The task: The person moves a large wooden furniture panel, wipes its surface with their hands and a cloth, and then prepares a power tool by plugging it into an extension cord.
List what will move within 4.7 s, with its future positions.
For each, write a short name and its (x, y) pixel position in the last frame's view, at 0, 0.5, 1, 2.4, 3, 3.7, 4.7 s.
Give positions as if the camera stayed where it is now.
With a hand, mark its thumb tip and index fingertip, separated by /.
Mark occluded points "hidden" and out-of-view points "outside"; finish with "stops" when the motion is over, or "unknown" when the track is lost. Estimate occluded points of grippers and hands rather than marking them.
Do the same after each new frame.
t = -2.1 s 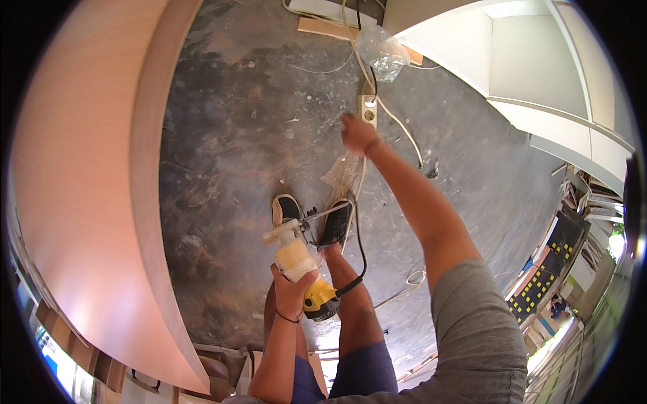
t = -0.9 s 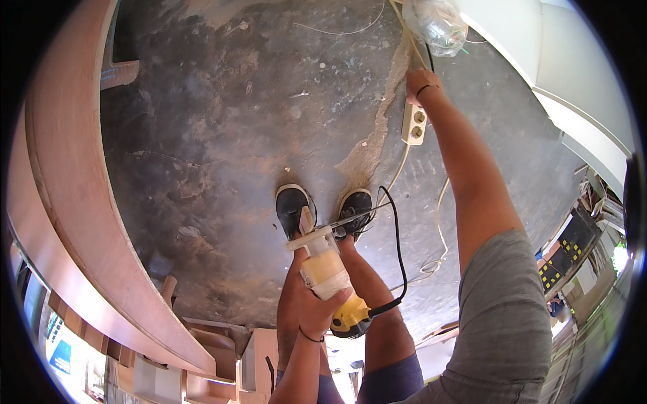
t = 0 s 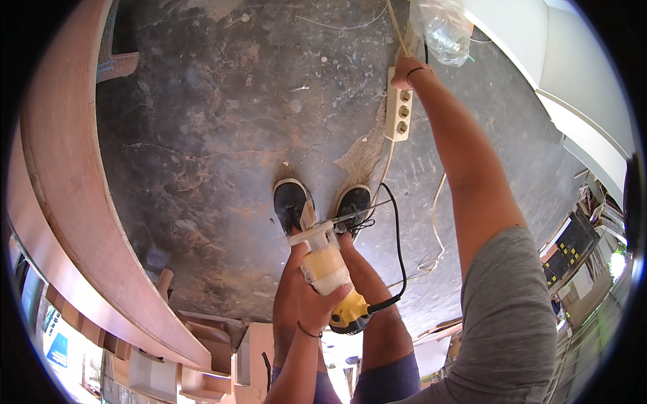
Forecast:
yellow trim router: (331, 280) (330, 280) (330, 279) (322, 280) (303, 277) (305, 284) (309, 282)
cream four-socket power strip: (399, 104) (380, 107) (374, 110) (386, 115) stops
black power cord with plug: (399, 244) (399, 245) (398, 243) (388, 242) (331, 265) (395, 201) (324, 172)
left hand: (348, 287)/(321, 254) (347, 286)/(319, 255) (345, 286)/(319, 254) (330, 286)/(312, 260) (302, 281)/(307, 264) (303, 287)/(311, 270) (314, 288)/(313, 269)
right hand: (401, 80)/(406, 70) (388, 87)/(393, 78) (367, 90)/(375, 63) (382, 154)/(387, 141) (333, 158)/(327, 155) (374, 122)/(361, 144) (301, 241)/(312, 230)

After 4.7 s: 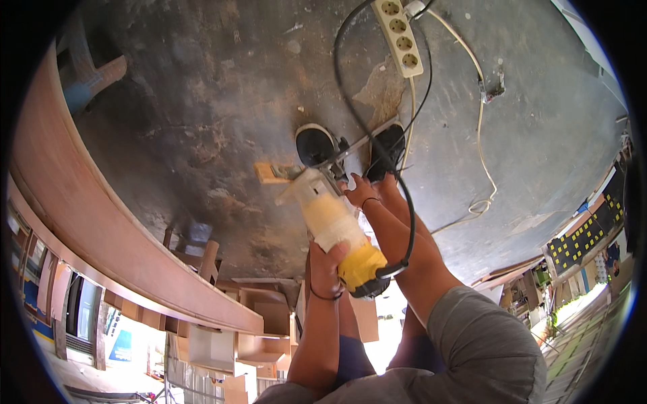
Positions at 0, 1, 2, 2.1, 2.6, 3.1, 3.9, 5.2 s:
yellow trim router: (339, 234) (335, 234) (339, 235) (337, 235) (339, 237) (337, 240) (308, 364) outside
cream four-socket power strip: (398, 33) (398, 33) (398, 33) (398, 33) (398, 33) (401, 40) (244, 368) hidden
black power cord with plug: (356, 113) (481, 92) (464, 73) (466, 75) (468, 75) (464, 84) (412, 377) outside
left hand: (342, 242)/(344, 219) (342, 244)/(342, 219) (340, 244)/(347, 220) (340, 244)/(345, 221) (340, 246)/(344, 219) (340, 250)/(343, 220) (307, 372)/(310, 353) outside
right hand: (340, 189)/(351, 176) (518, 95)/(525, 86) (432, 67)/(436, 70) (430, 62)/(437, 69) (419, 66)/(430, 72) (414, 70)/(418, 73) (391, 370)/(382, 396) outside

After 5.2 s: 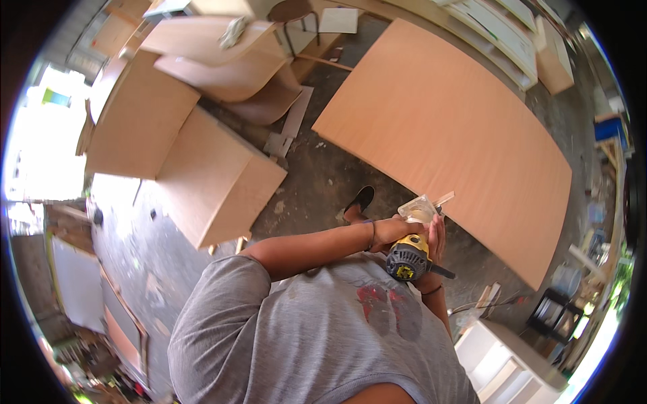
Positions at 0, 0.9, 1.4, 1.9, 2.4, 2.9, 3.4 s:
yellow trim router: (412, 245) (376, 146) (302, 134) (305, 141) (308, 151) (308, 146) (304, 146)
black power cord with plug: (467, 307) (379, 178) (294, 165) (358, 179) (345, 184) (342, 167) (347, 158)
left hand: (426, 226)/(425, 236) (352, 136)/(391, 124) (276, 131)/(319, 132) (306, 134)/(314, 153) (308, 145)/(319, 159) (309, 135)/(329, 147) (301, 139)/(320, 147)
right hand: (404, 247)/(432, 222) (349, 147)/(385, 153) (313, 142)/(327, 147) (302, 140)/(318, 146) (308, 150)/(317, 152) (302, 144)/(316, 149) (304, 148)/(311, 151)

